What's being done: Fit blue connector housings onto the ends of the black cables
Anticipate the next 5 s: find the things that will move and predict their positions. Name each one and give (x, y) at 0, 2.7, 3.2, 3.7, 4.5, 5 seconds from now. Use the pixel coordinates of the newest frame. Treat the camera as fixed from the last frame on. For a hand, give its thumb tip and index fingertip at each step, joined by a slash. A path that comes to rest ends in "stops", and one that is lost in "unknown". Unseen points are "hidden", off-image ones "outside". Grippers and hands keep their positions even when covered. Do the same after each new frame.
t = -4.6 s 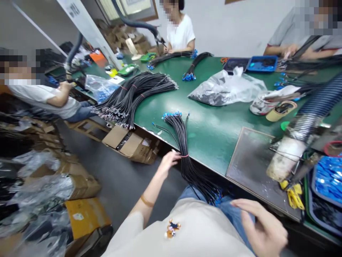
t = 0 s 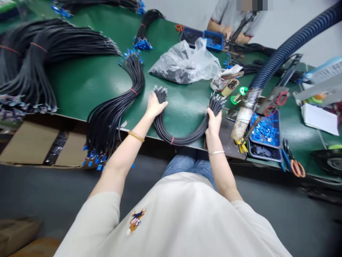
black cable bundle with bare ends: (174, 141) (171, 134) stops

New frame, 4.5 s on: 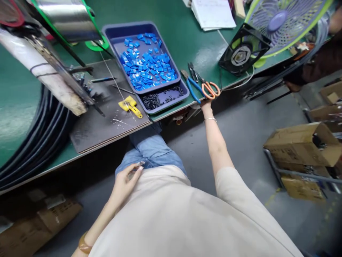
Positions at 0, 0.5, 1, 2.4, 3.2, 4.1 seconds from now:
left hand: (143, 169)/(143, 165) (142, 166)/(143, 165) (143, 164)/(145, 164) (155, 137)/(173, 140) (155, 138)/(173, 139) (154, 138)/(171, 137)

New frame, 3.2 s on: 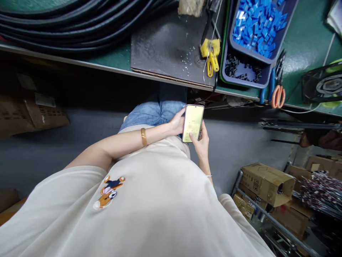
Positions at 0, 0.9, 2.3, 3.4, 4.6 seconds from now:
smartphone: (193, 124) (193, 123) (193, 125) (205, 128) (202, 128)
left hand: (186, 107)/(202, 118) (185, 106)/(200, 116) (187, 107)/(201, 118) (204, 108)/(219, 124) (202, 106)/(217, 124)
right hand: (189, 132)/(202, 120) (186, 136)/(203, 120) (206, 132)/(204, 123) (230, 132)/(225, 125) (228, 128)/(224, 121)

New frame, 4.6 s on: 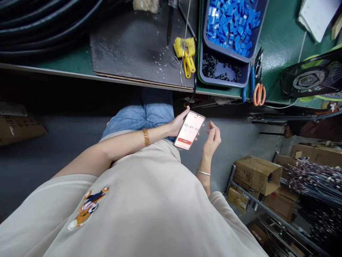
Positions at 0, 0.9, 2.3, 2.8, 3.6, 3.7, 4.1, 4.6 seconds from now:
left hand: (188, 107)/(203, 125) (186, 105)/(202, 121) (183, 104)/(201, 122) (183, 105)/(200, 121) (187, 105)/(200, 123) (188, 105)/(201, 123) (194, 119)/(198, 125) (195, 124)/(197, 126)
right hand: (214, 128)/(210, 121) (210, 134)/(204, 122) (183, 159)/(179, 147) (191, 156)/(188, 140) (218, 136)/(207, 132) (218, 136)/(207, 131) (217, 134)/(205, 131) (215, 133)/(203, 130)

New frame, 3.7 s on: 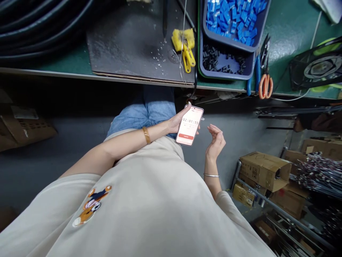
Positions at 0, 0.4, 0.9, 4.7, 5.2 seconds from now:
left hand: (189, 102)/(203, 120) (196, 116)/(200, 121) (198, 120)/(200, 123) unknown

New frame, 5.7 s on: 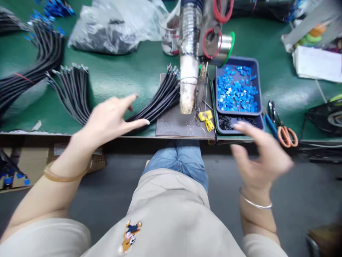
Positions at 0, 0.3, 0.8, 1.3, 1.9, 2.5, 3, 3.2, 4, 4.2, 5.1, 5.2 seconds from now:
single black cable: hidden hidden hidden (143, 100) (132, 132) (117, 143) (127, 151) (135, 149) (129, 144) (129, 144) (126, 145) (126, 146)
strand of solder wire: (206, 100) (206, 100) (233, 125) (227, 106) (227, 114) (238, 107) (229, 84) (229, 84) (230, 91) (229, 90) hidden hidden
left hand: (145, 119)/(136, 97) (144, 121)/(131, 126) (151, 118)/(143, 107) (143, 102)/(141, 101) (157, 116)/(162, 117) (160, 137)/(159, 140) (171, 172)/(176, 166) (200, 156)/(201, 160) (191, 136)/(192, 141) (192, 136)/(191, 143) (191, 141)/(189, 148) (192, 142)/(190, 147)
right hand: (224, 145)/(234, 127) (201, 137)/(198, 133) (224, 148)/(217, 142) (216, 136)/(212, 132) (217, 139)/(212, 135) (239, 133)/(235, 128) (243, 121)/(245, 123) (243, 119)/(243, 121) (231, 120)/(232, 121) (231, 120)/(231, 121) (195, 139)/(194, 137) (195, 139)/(195, 138)

